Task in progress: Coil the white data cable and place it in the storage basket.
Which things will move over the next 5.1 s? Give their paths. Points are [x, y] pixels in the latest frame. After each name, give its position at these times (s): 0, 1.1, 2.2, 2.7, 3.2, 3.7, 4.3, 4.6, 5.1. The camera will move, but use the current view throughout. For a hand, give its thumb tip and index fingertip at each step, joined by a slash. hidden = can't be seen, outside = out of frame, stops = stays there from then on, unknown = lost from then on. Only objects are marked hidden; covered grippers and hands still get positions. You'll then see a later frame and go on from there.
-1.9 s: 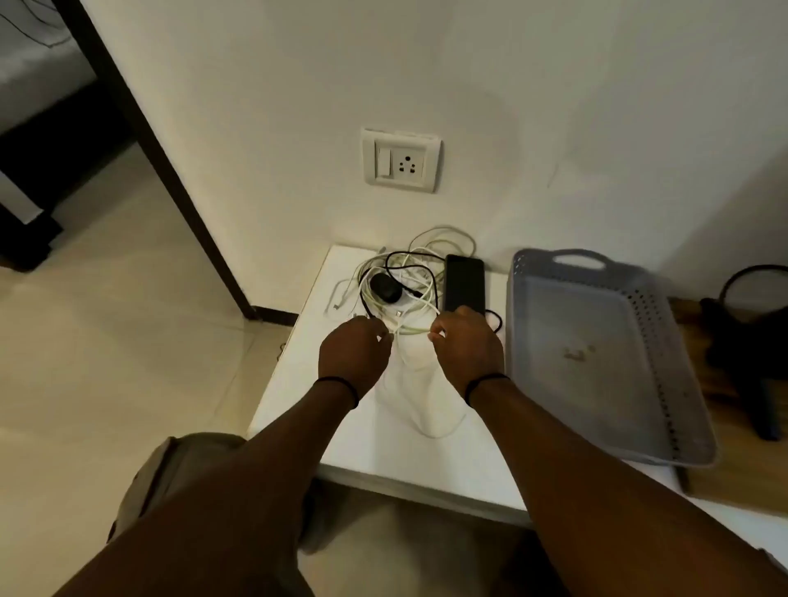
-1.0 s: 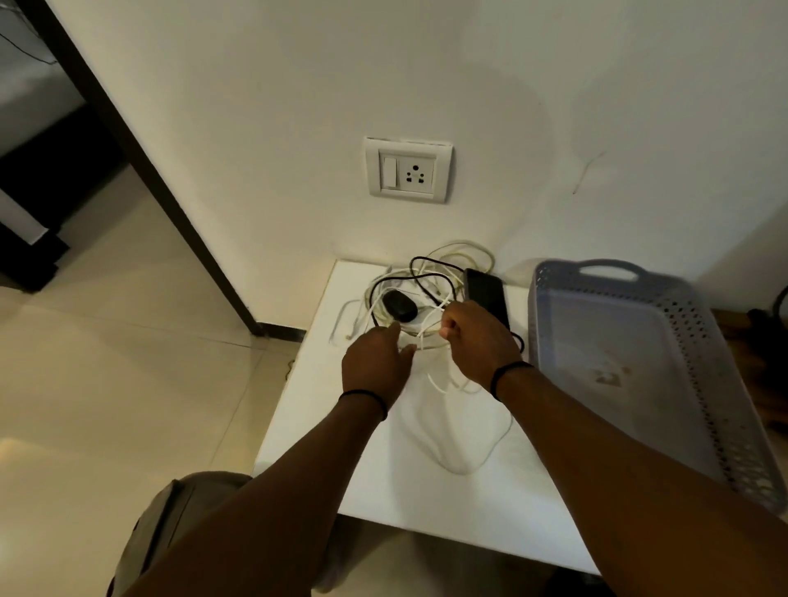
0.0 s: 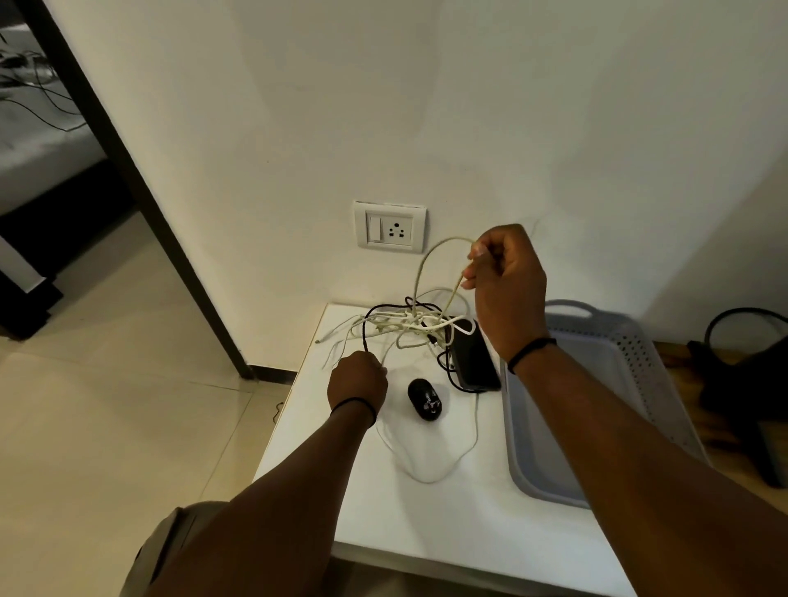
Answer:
off-white data cable: [431, 277] [436, 216] [441, 316] [438, 312] [473, 242] [468, 275] [513, 230] [483, 386] [513, 421]
white data cable: [400, 322] [400, 322] [455, 359] [459, 349] [466, 347] [458, 466] stops
left hand: [381, 367]/[377, 375] [420, 306]/[418, 344] [444, 371]/[418, 385] [434, 337]/[434, 332] [422, 345]/[422, 355] [417, 338]/[442, 348] [445, 421]/[469, 405] [429, 426]/[440, 427] [431, 416]/[435, 422]
right hand: [483, 249]/[480, 252] [533, 202]/[533, 210] [481, 312]/[464, 303] [493, 272]/[467, 280] [526, 179]/[507, 169] [516, 232]/[500, 226] [561, 214]/[571, 186] [494, 363]/[514, 301] [515, 341]/[492, 343]

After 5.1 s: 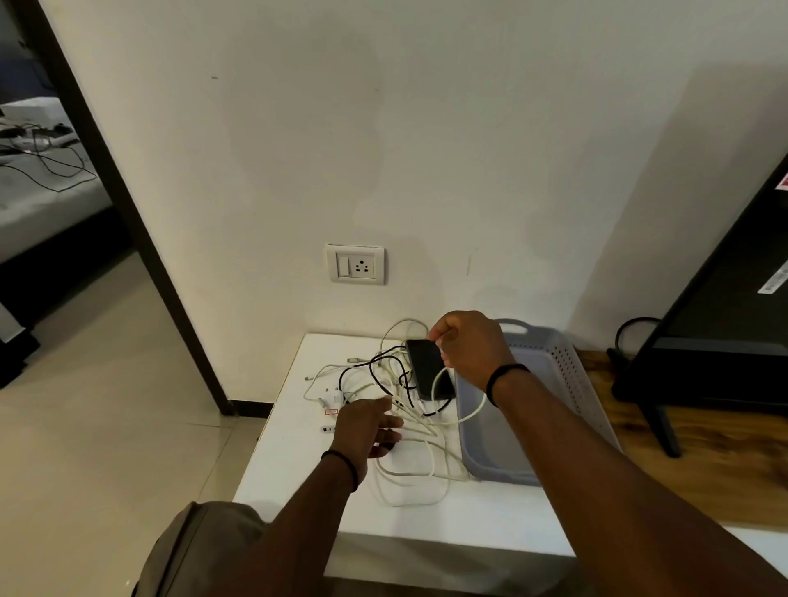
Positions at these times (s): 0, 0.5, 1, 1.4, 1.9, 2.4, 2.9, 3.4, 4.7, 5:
off-white data cable: [449, 400] [437, 388] [430, 349] [425, 300] [463, 297] [460, 316] [448, 320] [444, 270] [482, 360] [471, 370]
left hand: [390, 406]/[394, 412] [392, 390]/[399, 396] [388, 348]/[405, 342] [418, 324]/[425, 310] [414, 259]/[442, 257] [445, 211]/[465, 198] [468, 239]/[426, 168] [456, 277]/[407, 220] [396, 406]/[372, 443] [377, 402]/[361, 436]
right hand: [448, 340]/[430, 342] [449, 406]/[437, 378] [449, 310]/[446, 319] [437, 238]/[435, 233] [477, 214]/[473, 211] [475, 256]/[479, 225] [472, 206]/[453, 227] [447, 211]/[420, 242] [704, 122]/[709, 204] [674, 166]/[701, 244]

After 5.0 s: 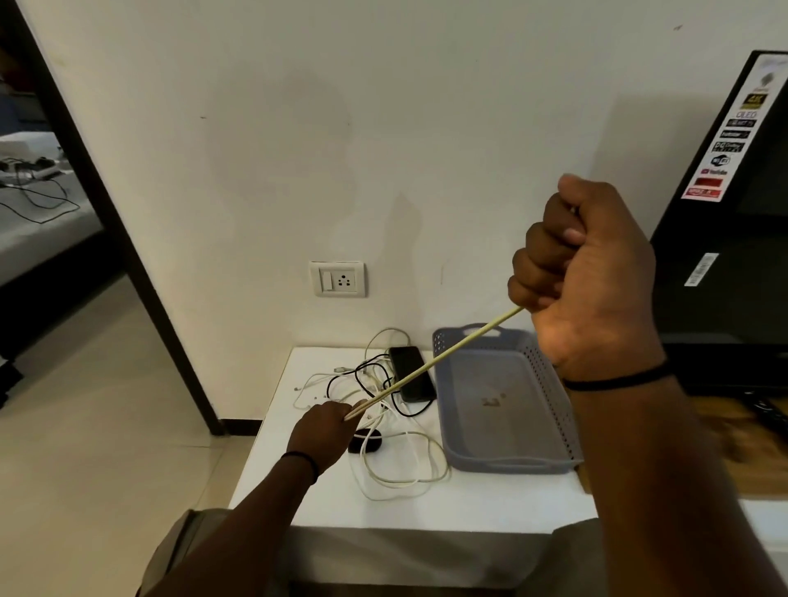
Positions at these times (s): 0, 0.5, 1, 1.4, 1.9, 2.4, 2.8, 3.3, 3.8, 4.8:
off-white data cable: [437, 359] [457, 379] [465, 342] [455, 349] [495, 333] [465, 380] [413, 379] [401, 363] [434, 395] [440, 407]
left hand: [361, 401]/[349, 434] [433, 469]/[434, 405] [477, 339]/[488, 368] [401, 420]/[377, 454] [386, 418]/[406, 416] [351, 334]/[357, 378] [372, 287]/[383, 334] [330, 235]/[376, 259] [388, 340]/[414, 372] [416, 410]/[439, 421]
right hand: [562, 187]/[580, 242] [507, 209]/[529, 264] [497, 215]/[497, 272] [582, 149]/[566, 210] [599, 168]/[568, 211] [512, 332]/[498, 347] [407, 380]/[410, 347] [396, 391]/[383, 421] [445, 399]/[434, 395] [460, 422]/[453, 421]

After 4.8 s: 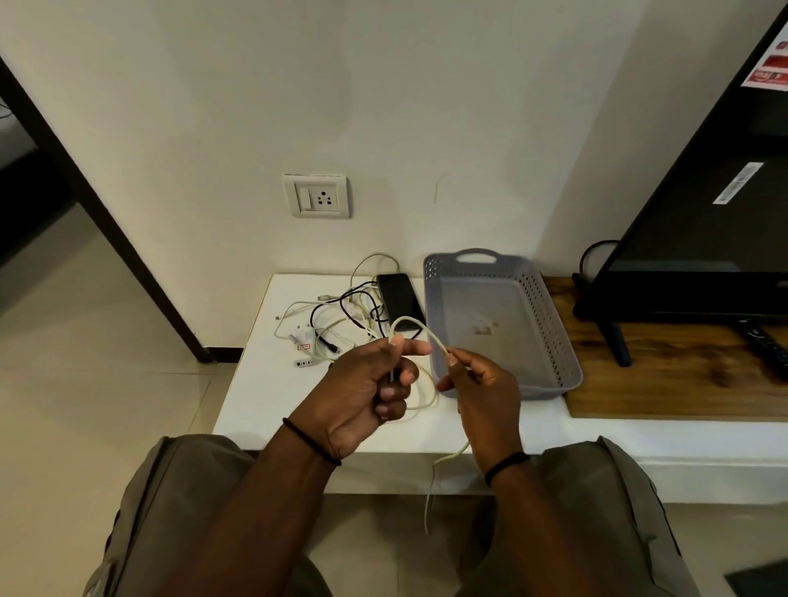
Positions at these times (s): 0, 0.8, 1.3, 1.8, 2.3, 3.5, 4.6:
off-white data cable: [431, 338] [437, 327] [426, 334] [401, 361] [368, 373] [418, 376] [375, 330]
left hand: [404, 342]/[429, 354] [380, 356]/[407, 349] [388, 357]/[407, 343] [323, 299]/[348, 299] [315, 310]/[335, 302] [398, 378]/[405, 411] [376, 336]/[393, 353]
right hand: [452, 354]/[444, 353] [462, 352]/[452, 343] [450, 359]/[445, 356] [425, 383]/[421, 392] [400, 406]/[403, 421] [431, 363]/[435, 357] [373, 403]/[374, 393]

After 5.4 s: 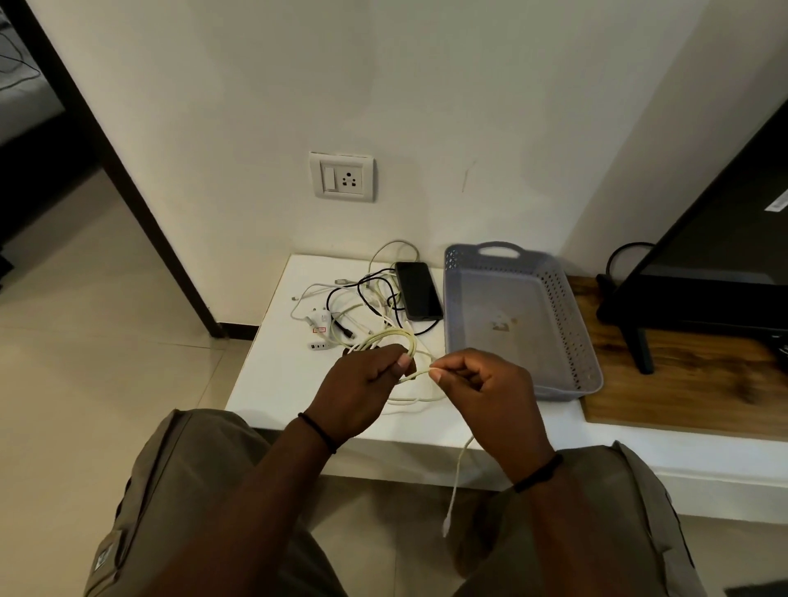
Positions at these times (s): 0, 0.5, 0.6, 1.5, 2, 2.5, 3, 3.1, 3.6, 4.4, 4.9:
off-white data cable: [406, 353] [451, 366] [452, 360] [370, 326] [405, 375] [442, 374] [409, 354] [393, 350] [391, 363] [412, 365] [395, 363]
left hand: [407, 355]/[407, 377] [434, 358]/[436, 399] [434, 354]/[435, 392] [381, 327]/[393, 345] [405, 365]/[402, 392] [434, 376]/[415, 416] [382, 313]/[381, 350] [364, 312]/[370, 341] [371, 324]/[361, 362] [407, 355]/[392, 393] [380, 338]/[388, 359]
right hand: [433, 369]/[433, 367] [467, 350]/[465, 340] [466, 352]/[462, 342] [385, 401]/[377, 389] [426, 387]/[427, 379] [473, 355]/[472, 344] [449, 369]/[438, 358] [433, 385]/[418, 371] [385, 408]/[389, 413] [421, 371]/[408, 374] [413, 371]/[404, 382]

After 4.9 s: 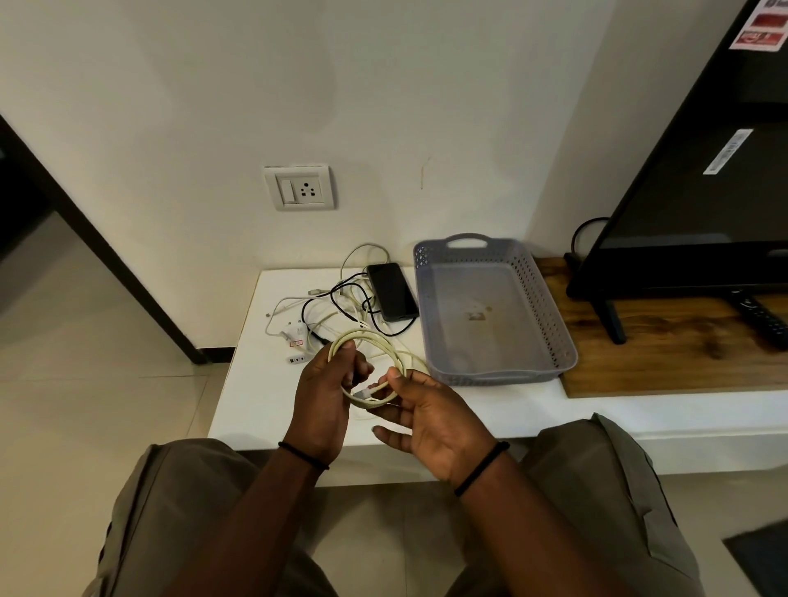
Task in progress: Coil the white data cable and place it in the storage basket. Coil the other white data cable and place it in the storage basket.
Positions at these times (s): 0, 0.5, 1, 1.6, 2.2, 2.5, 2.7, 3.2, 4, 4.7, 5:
off-white data cable: [367, 367] [373, 366] [358, 366] [374, 372] [384, 377] [393, 372] [413, 357] [441, 275] [438, 271] [425, 272] [425, 272]
white data cable: [367, 320] [367, 320] [367, 320] [367, 320] [367, 320] [367, 320] [367, 320] [367, 320] [367, 320] [355, 355] [328, 340]
left hand: [350, 344]/[360, 364] [360, 345]/[372, 363] [347, 349]/[363, 353] [365, 357]/[367, 356] [374, 376]/[376, 376] [377, 370]/[381, 380] [373, 365]/[377, 369] [356, 297]/[364, 302] [320, 308]/[329, 308] [309, 344]/[320, 357] [333, 361]/[326, 353]
right hand: [386, 372]/[378, 384] [393, 374]/[385, 373] [386, 377]/[380, 372] [396, 376]/[399, 369] [410, 375]/[412, 369] [419, 372]/[423, 363] [437, 359]/[439, 353] [457, 279]/[458, 278] [463, 267]/[462, 269] [362, 405]/[372, 402] [362, 347]/[374, 363]

